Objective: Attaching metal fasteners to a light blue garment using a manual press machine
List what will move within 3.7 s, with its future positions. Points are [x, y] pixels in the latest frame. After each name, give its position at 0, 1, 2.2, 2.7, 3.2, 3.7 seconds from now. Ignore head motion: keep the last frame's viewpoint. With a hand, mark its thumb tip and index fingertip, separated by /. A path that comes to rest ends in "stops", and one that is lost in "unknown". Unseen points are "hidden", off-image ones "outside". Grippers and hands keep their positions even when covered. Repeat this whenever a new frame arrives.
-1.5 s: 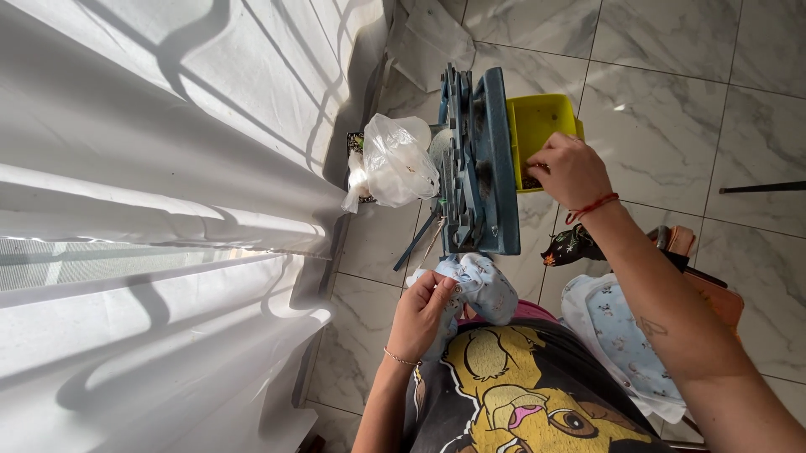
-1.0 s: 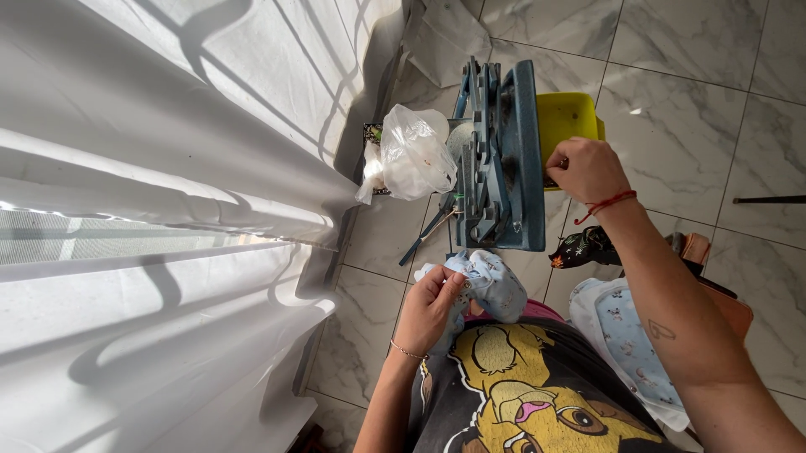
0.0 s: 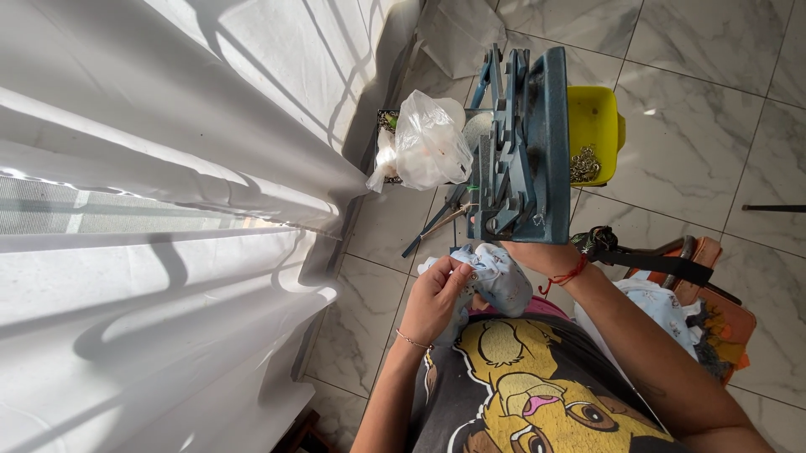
light blue printed garment: [489, 279] [510, 288] [492, 282] [481, 261] stops
left hand: [466, 264]/[471, 279] [456, 266]/[452, 284] [483, 252]/[481, 251] [470, 228]/[471, 234] stops
right hand: [513, 243]/[516, 215] [569, 306]/[548, 276] [487, 245]/[497, 231] [484, 218]/[496, 231] [492, 227]/[508, 243] [474, 227]/[487, 226]

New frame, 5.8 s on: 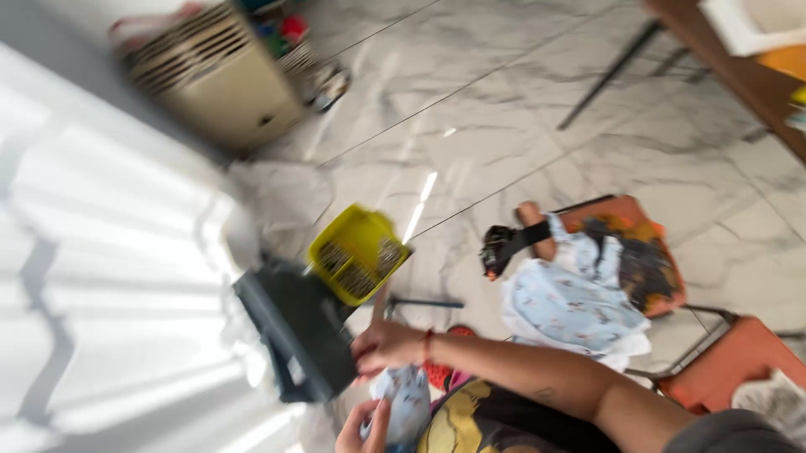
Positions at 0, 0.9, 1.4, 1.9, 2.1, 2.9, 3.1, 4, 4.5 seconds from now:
light blue printed garment: [403, 403] [376, 441] [377, 432] [377, 432] [376, 431] [372, 431] [373, 430] [372, 430] [373, 419]
left hand: [386, 404]/[386, 413] [386, 446]/[373, 434] [387, 437]/[380, 422] [389, 436]/[381, 422] [390, 435]/[382, 421] [386, 435]/[379, 420] [387, 434]/[380, 419] [385, 431]/[378, 416] [375, 428]/[371, 421]
right hand: [361, 370]/[348, 374] [358, 275]/[367, 278] [363, 278]/[363, 277] [382, 260]/[378, 253] [380, 258]/[381, 257] [373, 259]/[375, 258] [370, 262]/[368, 259] [337, 357]/[338, 355] [364, 368]/[367, 365]

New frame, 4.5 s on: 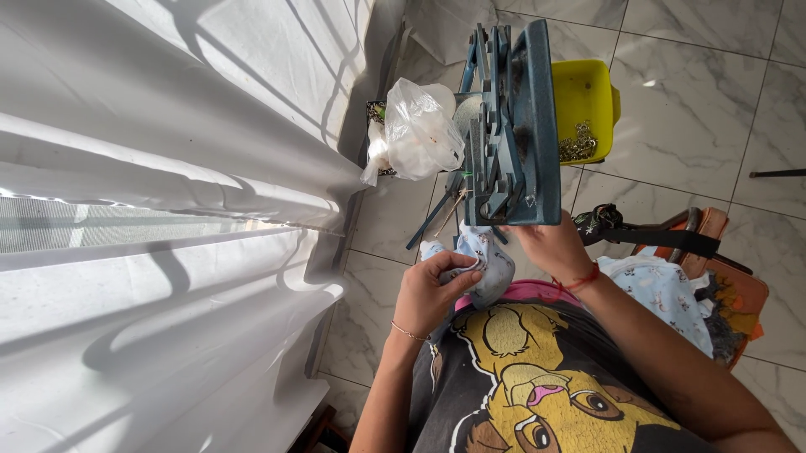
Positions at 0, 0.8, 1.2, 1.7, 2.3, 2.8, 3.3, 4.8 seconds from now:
light blue printed garment: [479, 267] [476, 289] [481, 275] [484, 254] [471, 235] [477, 247] [483, 248] [489, 260]
left hand: [480, 275]/[472, 266] [442, 284]/[432, 291] [465, 285]/[459, 276] [468, 228]/[466, 229] [468, 216]/[462, 218] [466, 223]/[463, 226] [469, 243]/[463, 218] [475, 279]/[483, 284]
right hand: [501, 221]/[501, 221] [505, 291]/[508, 282] [499, 274]/[500, 261] [489, 224]/[492, 217] [487, 206]/[497, 210] [504, 232]/[529, 231] [494, 226]/[497, 229] [531, 83]/[544, 101]

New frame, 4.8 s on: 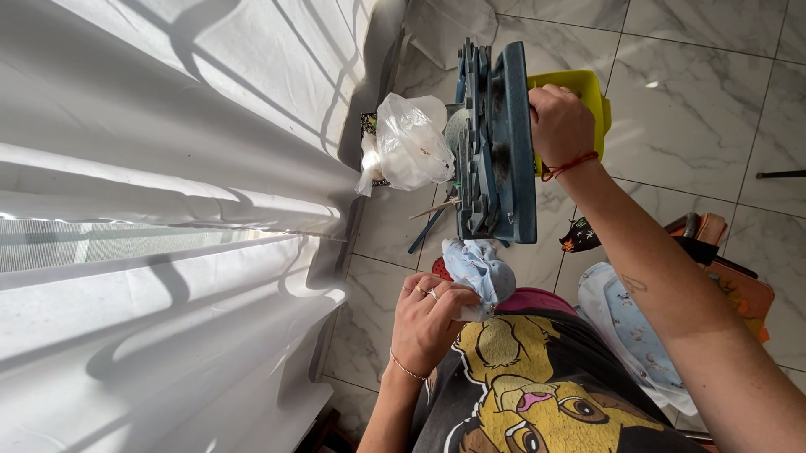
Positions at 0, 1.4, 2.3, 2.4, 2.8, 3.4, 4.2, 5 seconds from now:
light blue printed garment: [477, 276] [494, 278] [469, 270] [469, 272] [475, 273] [444, 286] [438, 311] [433, 317]
left hand: [464, 294]/[471, 299] [475, 295]/[485, 301] [464, 294]/[478, 294] [462, 294]/[478, 294] [461, 293]/[475, 295] [417, 318]/[433, 342] [421, 354]/[419, 381] [414, 386]/[409, 424]
right hand: [521, 96]/[535, 114] [549, 148]/[544, 140] [485, 212]/[480, 209] [484, 213]/[479, 210] [481, 220]/[478, 214] [462, 330]/[460, 324] [440, 362]/[426, 344] [447, 385]/[448, 359]

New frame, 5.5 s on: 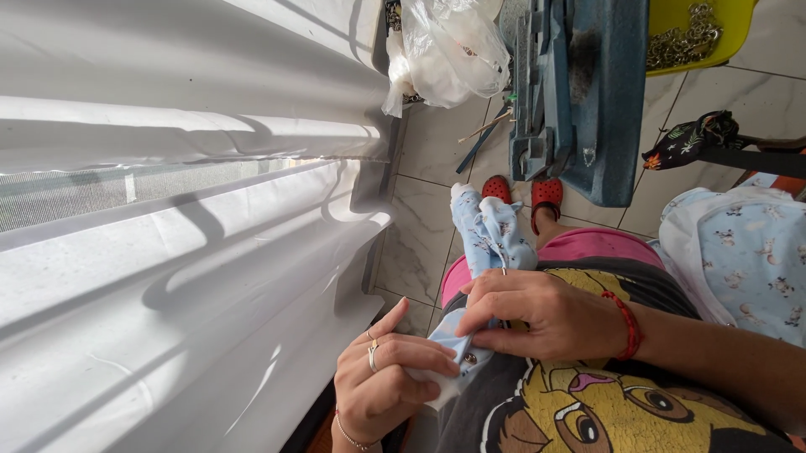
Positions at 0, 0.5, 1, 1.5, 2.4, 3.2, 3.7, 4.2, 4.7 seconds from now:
light blue printed garment: [479, 271] [514, 242] [530, 196] [524, 180] [532, 185] [545, 224] [576, 206] [544, 217] [504, 225]
left hand: [427, 371]/[417, 401] [494, 268]/[489, 259] [509, 171]/[513, 175] [509, 155]/[507, 159] [510, 159]/[506, 162] [529, 221]/[544, 234] [528, 239]/[547, 227] [559, 255]/[538, 238] [524, 268]/[502, 255]
right hand: [473, 344]/[463, 334] [514, 255]/[508, 248] [537, 161]/[538, 154] [547, 142]/[550, 146] [555, 169]/[578, 175] [561, 221]/[547, 218] [558, 228]/[558, 217] [640, 37]/[636, 44] outside

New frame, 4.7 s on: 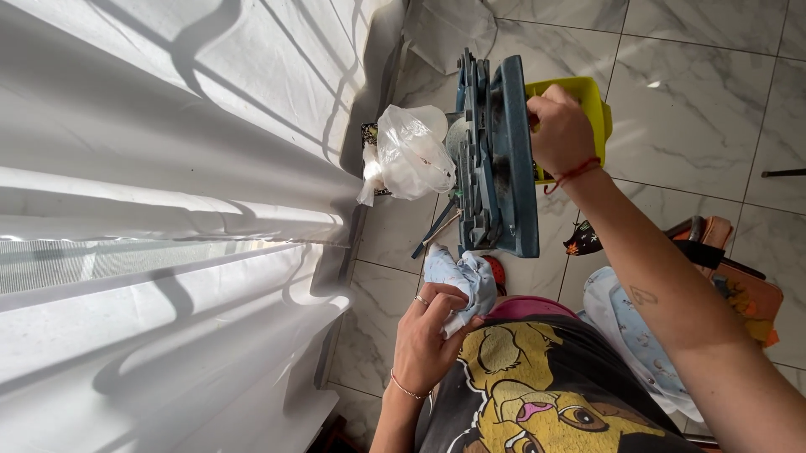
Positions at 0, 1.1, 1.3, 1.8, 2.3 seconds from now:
right hand: [508, 113]/[527, 126] [551, 160]/[552, 157] [551, 158]/[559, 155] [516, 196]/[519, 196] [508, 213]/[507, 206]

